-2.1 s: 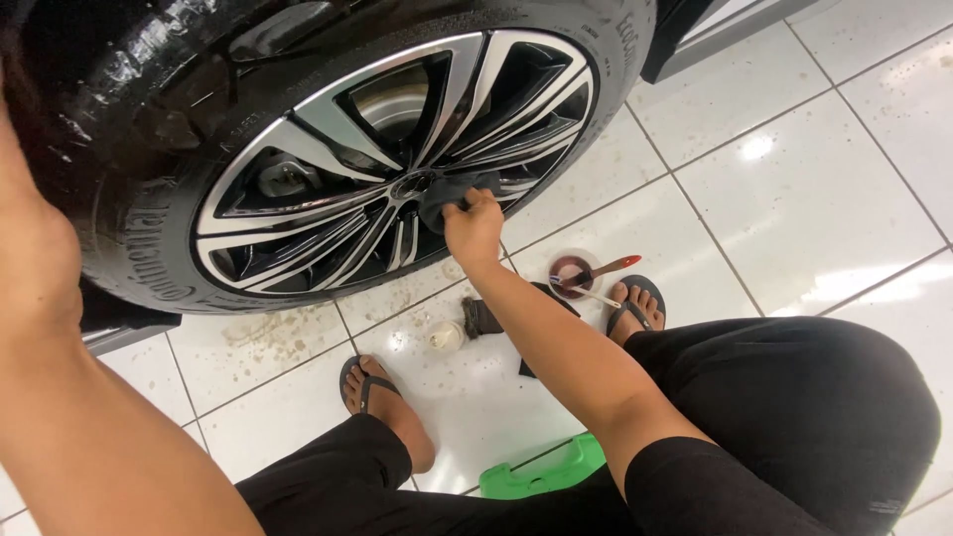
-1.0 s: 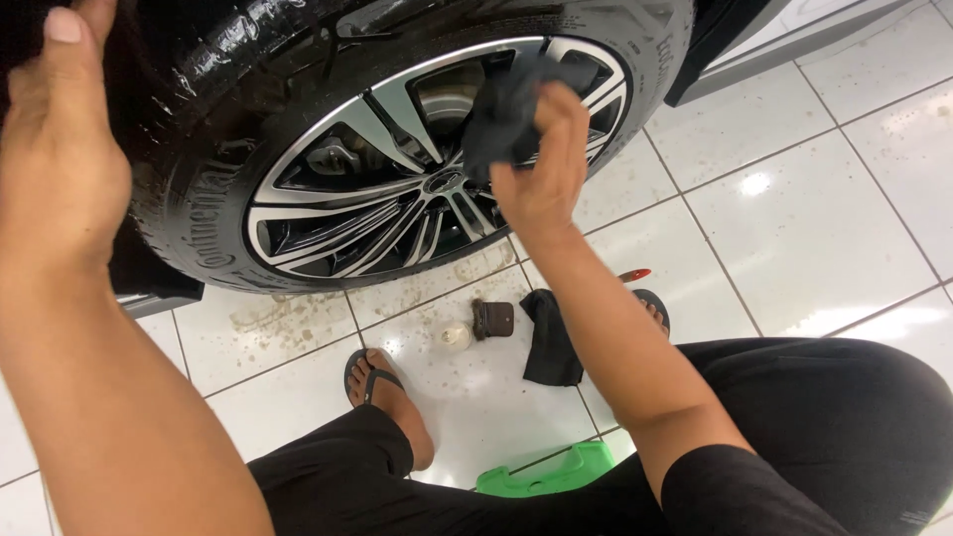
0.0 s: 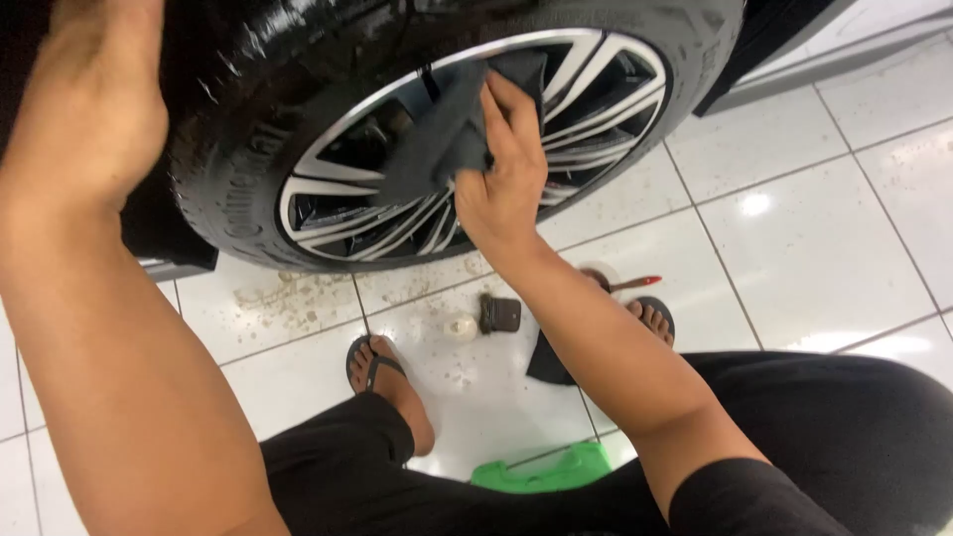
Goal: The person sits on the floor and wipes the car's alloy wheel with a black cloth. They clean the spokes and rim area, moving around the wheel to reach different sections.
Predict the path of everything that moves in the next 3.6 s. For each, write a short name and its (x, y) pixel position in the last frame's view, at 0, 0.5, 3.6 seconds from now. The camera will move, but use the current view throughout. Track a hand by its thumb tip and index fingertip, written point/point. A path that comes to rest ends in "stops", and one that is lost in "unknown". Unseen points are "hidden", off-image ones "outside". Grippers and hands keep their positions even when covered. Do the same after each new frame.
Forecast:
dark grey wiping cloth: (459, 127) (477, 112) (422, 200)
left hand: outside outside outside/(181, 30)
right hand: (489, 154)/(477, 83) (474, 116)/(482, 96) (421, 194)/(428, 162)

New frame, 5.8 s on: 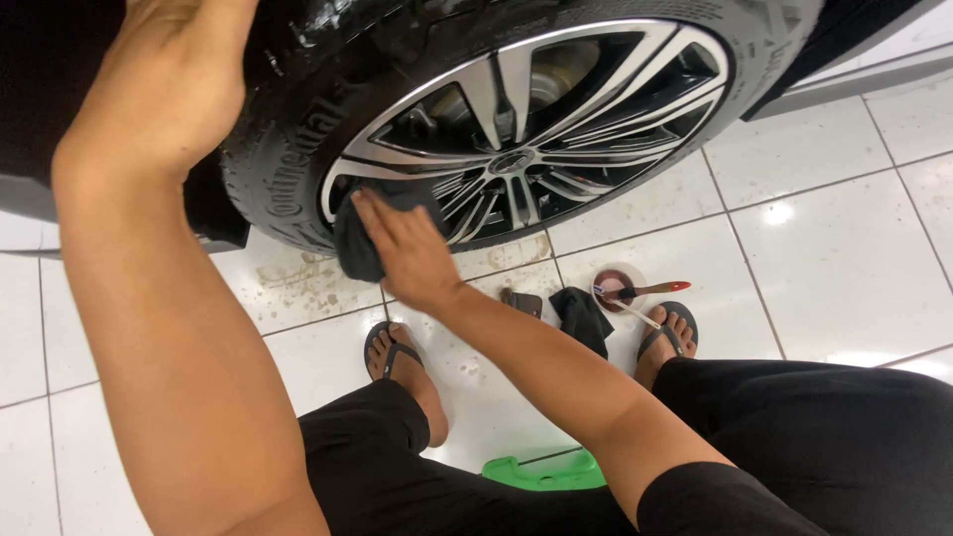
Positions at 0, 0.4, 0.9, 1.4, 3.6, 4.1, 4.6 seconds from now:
dark grey wiping cloth: (380, 223) (442, 209) (473, 221) (498, 190) (425, 228) (365, 258) (483, 195)
left hand: outside outside outside/(243, 18) outside/(215, 53) unknown
right hand: (393, 263)/(370, 194) (452, 249)/(438, 189) (496, 221)/(507, 205) (466, 201)/(477, 187) (401, 256)/(390, 235) (374, 266)/(379, 236) (486, 210)/(493, 183)

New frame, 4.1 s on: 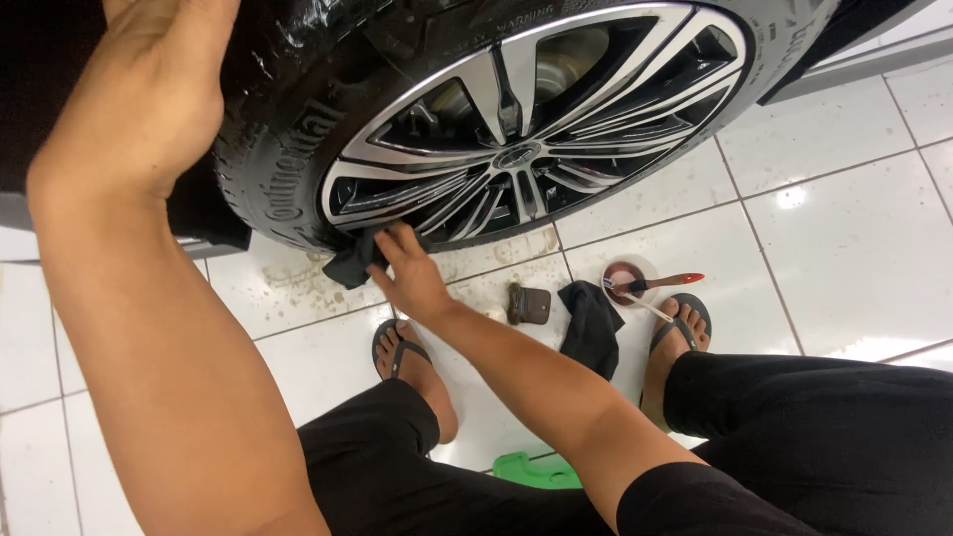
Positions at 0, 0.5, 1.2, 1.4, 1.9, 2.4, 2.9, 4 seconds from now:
dark grey wiping cloth: (365, 255) (482, 188) (511, 161) (506, 167) (517, 172) (599, 106) (590, 88) (630, 78)
right hand: (375, 263)/(378, 232) (486, 202)/(491, 175) (498, 168)/(496, 174) (500, 181)/(506, 168) (520, 170)/(534, 159) (545, 132)/(539, 116) (575, 119)/(565, 118) (598, 107)/(601, 108)

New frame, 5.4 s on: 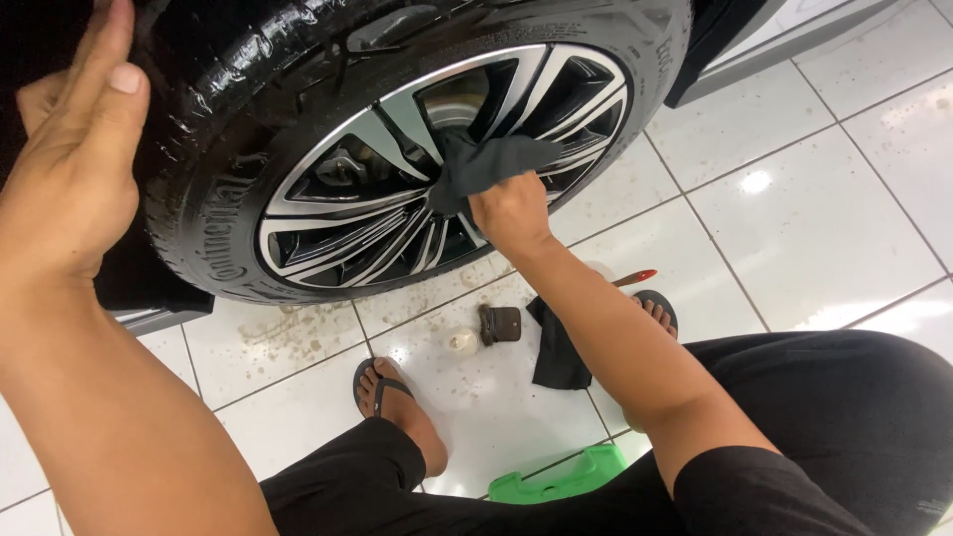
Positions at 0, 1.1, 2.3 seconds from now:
dark grey wiping cloth: (488, 164) (579, 157) (500, 196)
right hand: (500, 134)/(505, 117) (568, 157)/(587, 136) (496, 209)/(518, 228)

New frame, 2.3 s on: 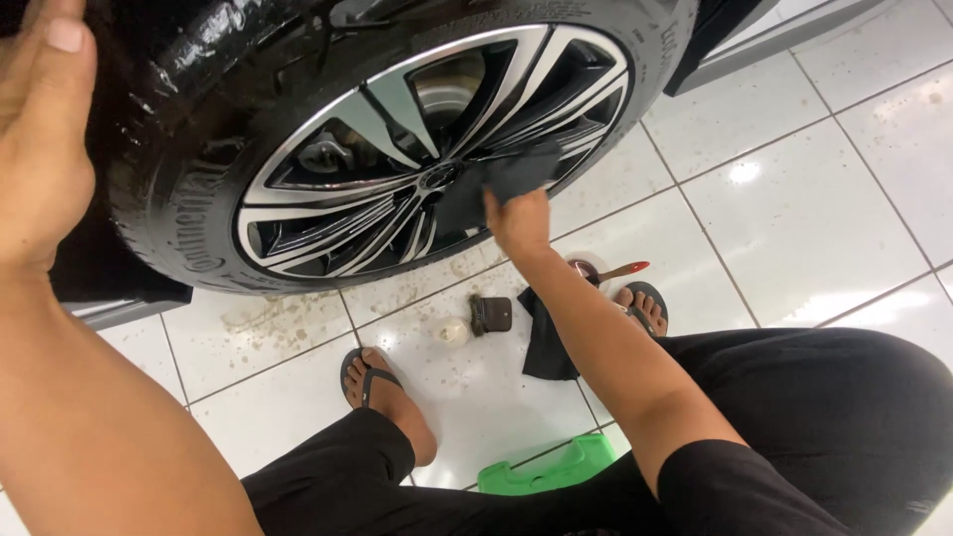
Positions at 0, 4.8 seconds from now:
dark grey wiping cloth: (494, 182) (465, 188)
right hand: (490, 195)/(512, 215) (455, 207)/(461, 200)

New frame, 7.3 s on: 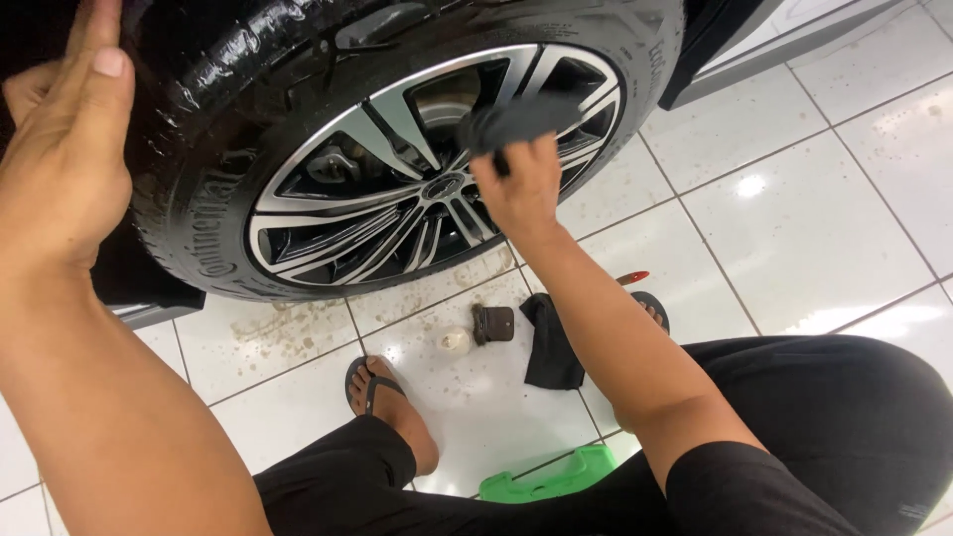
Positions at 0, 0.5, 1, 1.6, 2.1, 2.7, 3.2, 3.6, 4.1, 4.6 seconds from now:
dark grey wiping cloth: (518, 122) (503, 135) (476, 167) (454, 148) (455, 143) (449, 121) (447, 124) (447, 129) (522, 82) (509, 105)
left hand: (98, 50)/outside (89, 51)/outside (82, 42)/outside (89, 39)/outside (57, 58)/(97, 14) (102, 140)/(101, 81) (98, 143)/(102, 83) (96, 140)/(105, 84) (104, 148)/(99, 82) (101, 147)/(100, 80)
right hand: (485, 141)/(490, 131) (485, 151)/(497, 162) (472, 190)/(469, 197) (438, 163)/(462, 189) (437, 169)/(457, 176) (427, 151)/(463, 181) (418, 159)/(442, 185) (429, 168)/(429, 160) (506, 110)/(488, 99) (494, 130)/(496, 165)

